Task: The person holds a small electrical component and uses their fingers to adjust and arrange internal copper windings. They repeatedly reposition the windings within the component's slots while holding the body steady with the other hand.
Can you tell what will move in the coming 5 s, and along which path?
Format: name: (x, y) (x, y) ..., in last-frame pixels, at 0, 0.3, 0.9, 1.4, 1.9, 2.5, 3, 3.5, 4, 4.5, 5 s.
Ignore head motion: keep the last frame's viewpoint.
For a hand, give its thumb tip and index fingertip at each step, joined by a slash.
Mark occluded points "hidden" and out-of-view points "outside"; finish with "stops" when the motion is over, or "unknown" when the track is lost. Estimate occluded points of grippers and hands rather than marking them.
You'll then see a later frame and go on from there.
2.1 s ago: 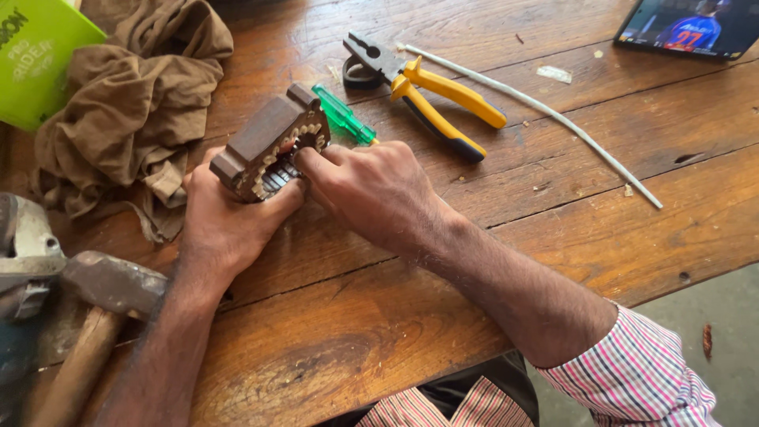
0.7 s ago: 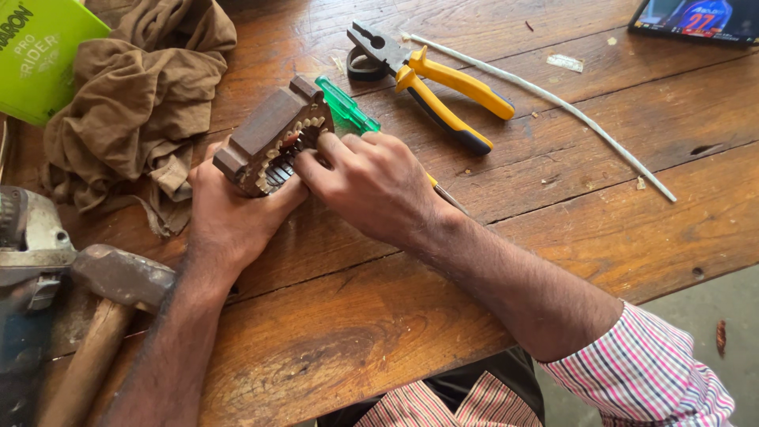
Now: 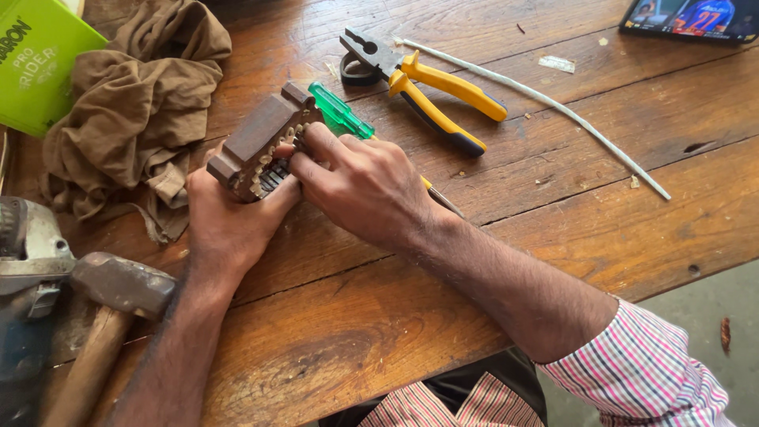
brown metal motor stator with copper windings: (266, 144) (267, 144) (269, 145) (268, 146) (269, 145) (271, 145) (272, 145) (271, 145) (281, 136) (280, 138) (287, 139)
left hand: (300, 179)/(279, 150) (301, 179)/(268, 148) (299, 182)/(259, 144) (297, 184)/(281, 150) (298, 183)/(283, 170) (300, 182)/(292, 155) (304, 176)/(287, 150) (299, 172)/(287, 154) (297, 155)/(292, 142) (294, 166)/(295, 144) (290, 163)/(270, 133)
right hand: (309, 176)/(295, 155) (310, 186)/(314, 168) (312, 184)/(320, 166) (301, 181)/(313, 163) (305, 181)/(323, 170) (298, 173)/(291, 158) (307, 178)/(318, 162) (316, 181)/(320, 162) (324, 176)/(331, 164) (323, 178)/(312, 153) (326, 183)/(323, 166)

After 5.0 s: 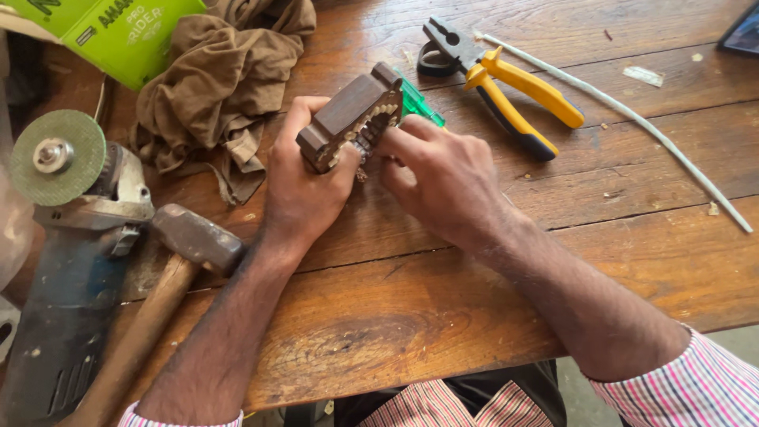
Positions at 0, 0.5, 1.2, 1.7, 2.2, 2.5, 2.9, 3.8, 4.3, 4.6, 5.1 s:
brown metal motor stator with copper windings: (351, 119) (355, 117) (353, 121) (343, 128) (334, 124) (339, 123) (347, 126) stops
left hand: (350, 143)/(336, 111) (353, 140)/(342, 116) (364, 142)/(348, 124) (350, 140)/(340, 131) (341, 136)/(324, 134) (343, 136)/(324, 118) (353, 158)/(346, 138) (355, 162)/(329, 127) (356, 162)/(337, 130) stops
right hand: (382, 167)/(381, 150) (400, 159)/(396, 151) (398, 142)/(400, 131) (393, 172)/(366, 148) (392, 166)/(348, 124) (386, 167)/(366, 133) (375, 165)/(386, 148) (390, 155)/(394, 152) (389, 167)/(396, 153) (384, 173)/(382, 158) (397, 159)/(390, 148)

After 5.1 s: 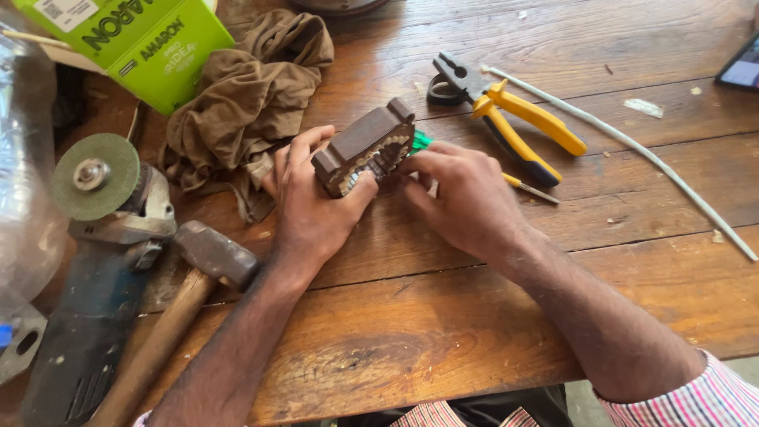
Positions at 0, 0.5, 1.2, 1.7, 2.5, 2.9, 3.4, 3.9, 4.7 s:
brown metal motor stator with copper windings: (364, 148) (347, 149) (346, 149) (346, 150) (351, 150) (359, 149) (361, 150) (350, 150) (347, 148)
left hand: (367, 182)/(349, 151) (359, 180)/(324, 131) (370, 185)/(352, 157) (368, 187)/(352, 159) (367, 187)/(344, 149) (377, 187)/(341, 140) (378, 185)/(346, 138) (370, 187)/(354, 153) (367, 186)/(355, 155)
right hand: (406, 181)/(399, 171) (388, 188)/(392, 175) (383, 181)/(393, 172) (383, 174)/(392, 166) (381, 182)/(394, 171) (390, 182)/(394, 168) (387, 177)/(390, 163) (387, 192)/(390, 169) (390, 184)/(395, 179)

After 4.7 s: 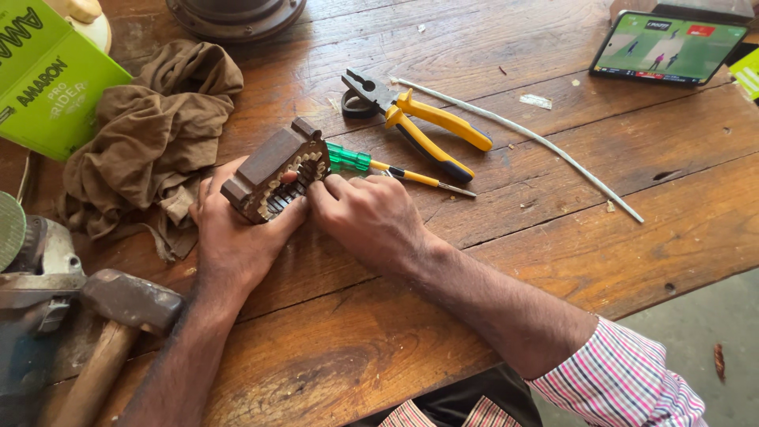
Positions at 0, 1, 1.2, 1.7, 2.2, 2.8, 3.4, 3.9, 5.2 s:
left hand: (304, 207)/(286, 178) (292, 194)/(287, 175) (292, 192)/(285, 175) (289, 192)/(286, 173) (287, 180)/(277, 175) (286, 182)/(274, 174) (287, 194)/(272, 177) (296, 204)/(272, 171) (290, 200)/(276, 175)
right hand: (325, 202)/(330, 196) (296, 201)/(298, 183) (295, 206)/(296, 183) (293, 206)/(290, 181) (301, 201)/(308, 184) (305, 206)/(319, 186) (307, 199)/(320, 187) (309, 199)/(315, 186) (303, 198)/(320, 188)

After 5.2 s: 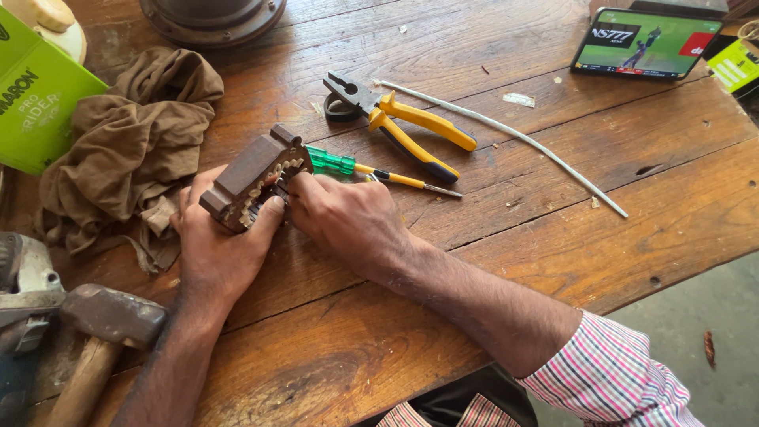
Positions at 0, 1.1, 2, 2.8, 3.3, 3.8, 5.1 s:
left hand: (277, 206)/(262, 181) (284, 210)/(278, 184) (277, 196)/(265, 186) (273, 192)/(265, 180) (272, 193)/(267, 184) (276, 195)/(268, 181) (294, 206)/(281, 187)
right hand: (290, 204)/(307, 193) (285, 202)/(274, 184) (293, 210)/(303, 190) (297, 212)/(311, 193) (296, 207)/(314, 192) (297, 210)/(308, 193) (292, 195)/(293, 191)

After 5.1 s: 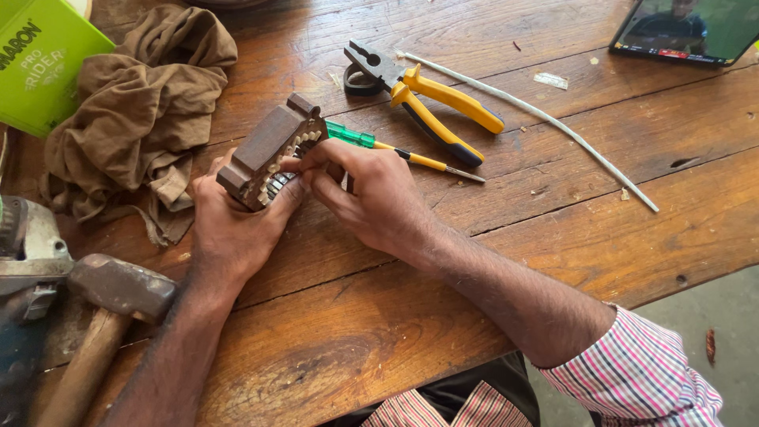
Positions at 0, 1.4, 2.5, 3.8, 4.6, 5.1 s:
brown metal motor stator with copper windings: (273, 153) (273, 154) (272, 153) (276, 153) (301, 148) (304, 154)
right hand: (306, 172)/(306, 168) (304, 179)/(310, 164) (303, 188)/(306, 169) (313, 189)/(321, 177) (336, 189)/(338, 173) (338, 199)/(330, 184)

